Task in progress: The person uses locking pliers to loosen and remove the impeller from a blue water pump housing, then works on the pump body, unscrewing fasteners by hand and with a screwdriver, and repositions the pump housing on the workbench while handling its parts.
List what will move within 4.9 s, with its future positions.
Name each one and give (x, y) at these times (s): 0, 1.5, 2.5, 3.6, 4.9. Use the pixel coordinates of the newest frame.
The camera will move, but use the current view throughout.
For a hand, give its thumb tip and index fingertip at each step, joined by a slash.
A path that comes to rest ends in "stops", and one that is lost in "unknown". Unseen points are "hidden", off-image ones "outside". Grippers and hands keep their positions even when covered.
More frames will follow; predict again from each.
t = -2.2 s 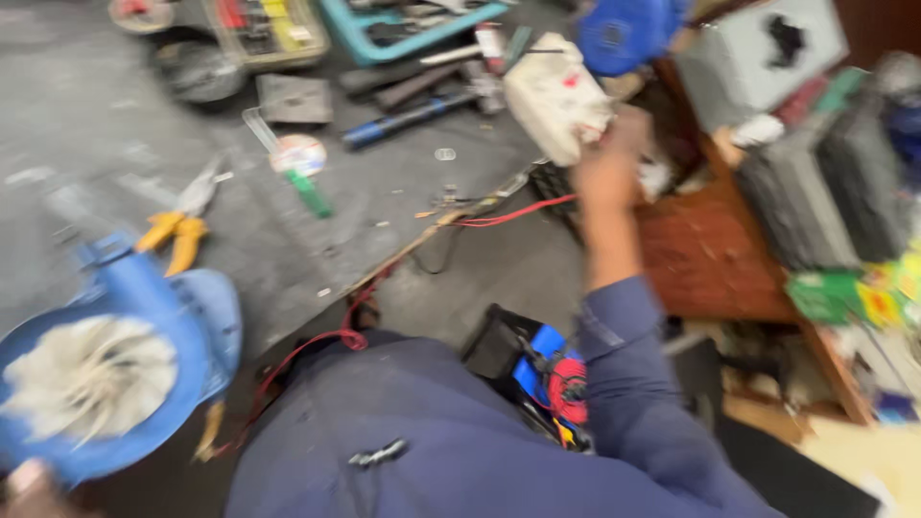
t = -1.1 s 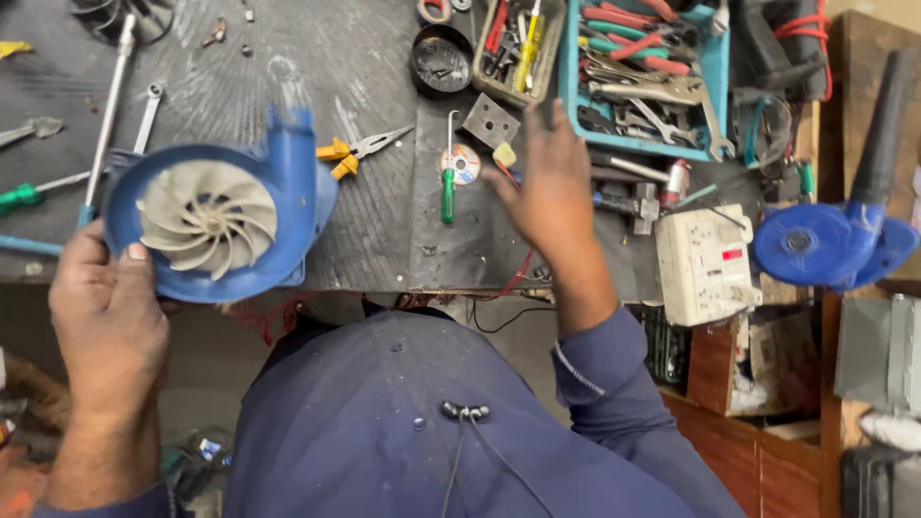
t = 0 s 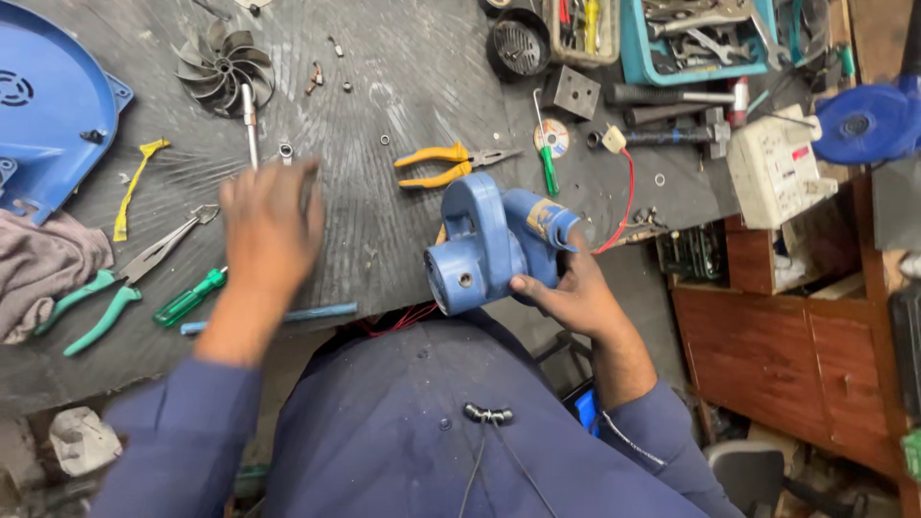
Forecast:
blue pump housing: (497, 245) (478, 235) stops
carbon brush with spring: (337, 46) hidden (450, 269) stops
left hand: (320, 195)/(319, 165) (448, 287)/(444, 271) (445, 287)/(436, 271) (439, 294)/(436, 270) (446, 280)/(434, 269)
right hand: (513, 279)/(535, 211) (489, 280)/(532, 201) (491, 276)/(534, 197) (495, 281)/(536, 204) (493, 273)/(534, 199)

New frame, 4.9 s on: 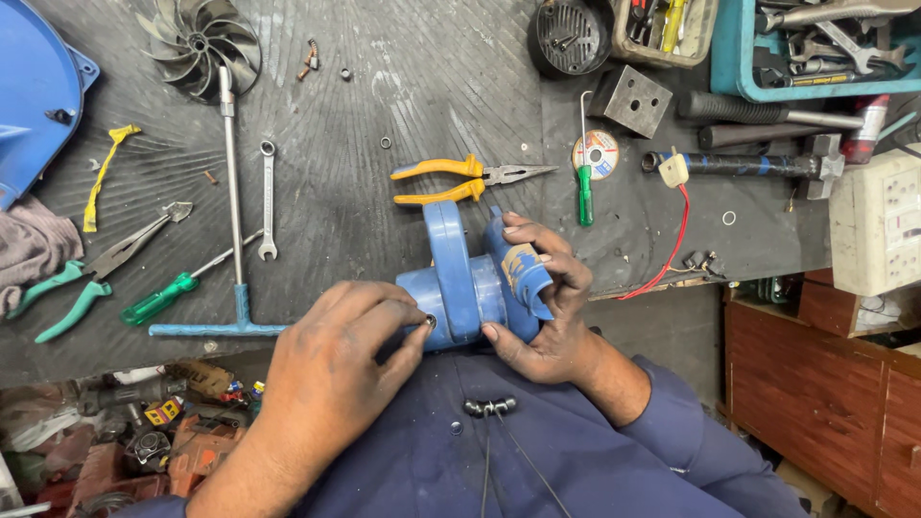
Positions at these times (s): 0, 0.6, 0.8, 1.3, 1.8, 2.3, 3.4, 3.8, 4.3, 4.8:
left hand: (420, 335)/(407, 321) (423, 342)/(421, 312) (421, 337)/(411, 317) (428, 339)/(410, 324) (418, 348)/(414, 334) (418, 345)/(411, 310) (407, 361)/(428, 327) (406, 361)/(410, 340) (417, 356)/(409, 348) (414, 361)/(407, 346)

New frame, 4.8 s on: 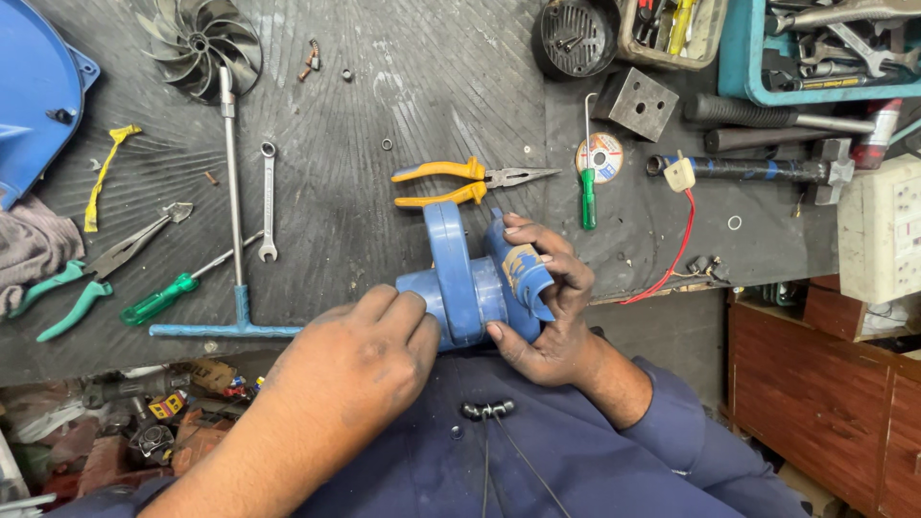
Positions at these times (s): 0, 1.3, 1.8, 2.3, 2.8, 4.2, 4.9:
blue pump housing: (469, 283) (470, 286) (452, 293) (443, 298) stops
carbon brush with spring: hidden (424, 324) (408, 332) (394, 331) stops
left hand: (413, 366)/(406, 351) (416, 338)/(411, 319) (395, 350)/(394, 330) (386, 350)/(388, 308) (383, 343)/(373, 324) stops
right hand: (488, 322)/(541, 258) (493, 318)/(544, 262) (483, 326)/(517, 284) (470, 323)/(504, 284) (465, 323)/(513, 279) (460, 323)/(506, 276) (460, 324)/(506, 275)

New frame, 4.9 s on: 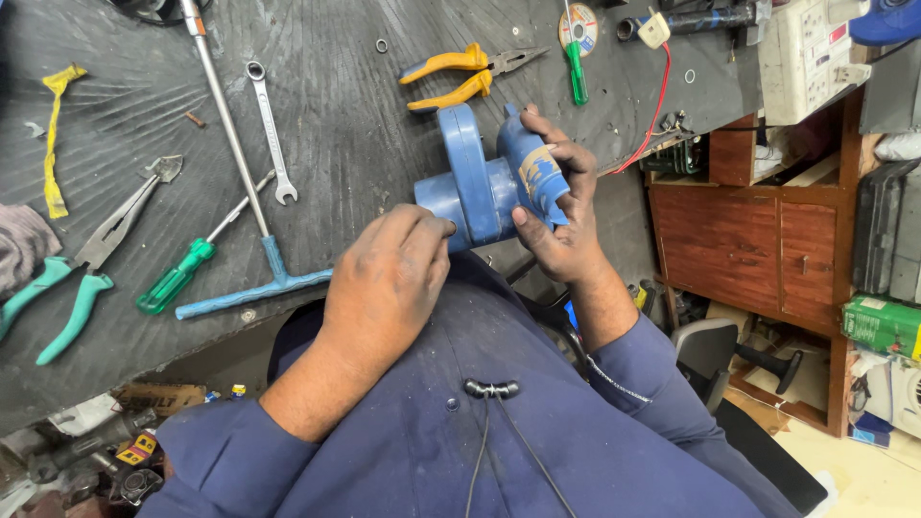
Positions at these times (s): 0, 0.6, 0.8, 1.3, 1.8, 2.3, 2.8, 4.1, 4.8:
blue pump housing: (486, 186) (487, 183) (487, 183) (485, 182) (486, 183) (485, 183) (483, 183) (490, 182) (510, 157)
small black brush cap: outside outside outside outside outside outside outside outside (427, 92)
left hand: (444, 246)/(444, 230) (445, 245)/(445, 229) (444, 241)/(444, 228) (443, 240)/(441, 229) (448, 244)/(444, 234) (447, 249)/(432, 243) (454, 249)/(437, 238) (433, 188)/(415, 154) (379, 48)/(358, 38)
right hand: (509, 211)/(546, 148) (511, 209)/(550, 151) (512, 210)/(551, 151) (511, 209)/(548, 147) (512, 210)/(548, 148) (510, 211)/(546, 147) (509, 211)/(544, 147) (515, 202)/(546, 132) (544, 160)/(556, 82)

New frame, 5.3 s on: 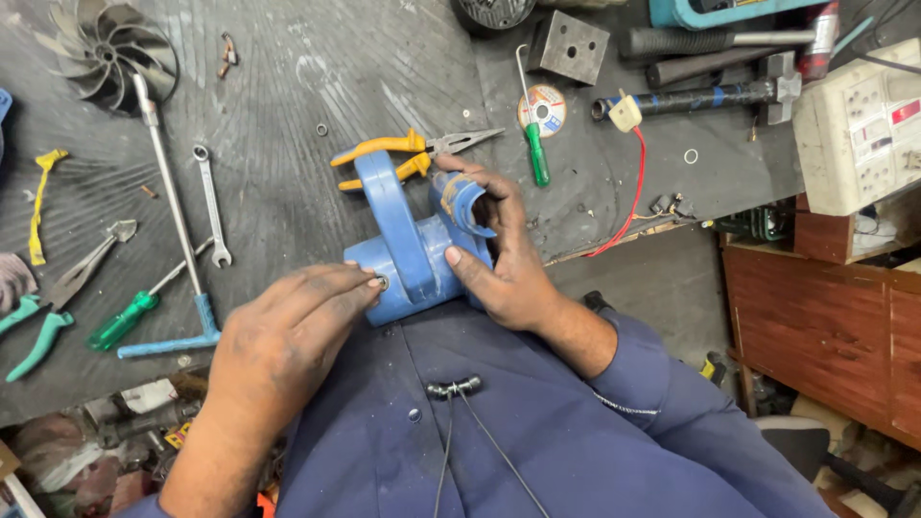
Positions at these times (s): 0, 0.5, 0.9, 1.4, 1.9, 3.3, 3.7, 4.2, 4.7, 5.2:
blue pump housing: (414, 245) (417, 245) (419, 246) (419, 252) (409, 250) (412, 250) (405, 255) (404, 265) (396, 267) (391, 268)
small black brush cap: (380, 283) (383, 283) hidden hidden hidden hidden hidden hidden hidden (362, 305)
left hand: (362, 309)/(369, 285) (353, 316)/(373, 290) (373, 309)/(377, 286) (388, 295)/(366, 281) (386, 292)/(368, 283) (386, 297)/(371, 281) (379, 301)/(380, 274) (384, 295)/(371, 276) (365, 305)/(369, 276) (139, 309)/(113, 310)
right hand: (448, 253)/(466, 176) (447, 254)/(466, 180) (446, 254)/(464, 176) (447, 255)/(467, 178) (450, 256)/(473, 173) (448, 260)/(457, 179) (446, 262)/(450, 186) (446, 266)/(452, 188) (441, 274)/(448, 191) (508, 252)/(559, 187)

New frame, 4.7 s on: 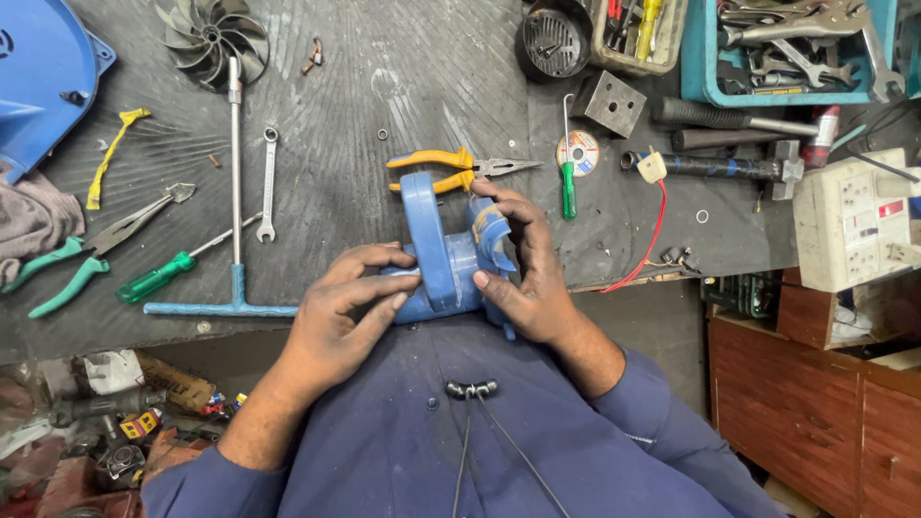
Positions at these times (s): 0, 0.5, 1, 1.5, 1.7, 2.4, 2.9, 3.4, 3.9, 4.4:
green-handled screwdriver: (187, 260) (170, 258) (395, 324) (455, 334) (457, 332) (447, 337) (358, 267) (346, 306) (339, 316) (365, 304)
left hand: (396, 298)/(405, 271) (171, 270)/(148, 266) (397, 334)/(399, 326) (299, 329)/(304, 297) (351, 353)/(366, 321) (411, 358)/(408, 330) (393, 294)/(403, 251) (377, 321)/(284, 305) (399, 338)/(305, 321) (398, 357)/(333, 307)
right hand: (474, 279)/(494, 204) (545, 264)/(600, 213) (435, 389)/(438, 298) (479, 345)/(476, 309) (481, 335)/(483, 303) (457, 347)/(457, 313) (496, 310)/(566, 243) (453, 296)/(498, 231) stops

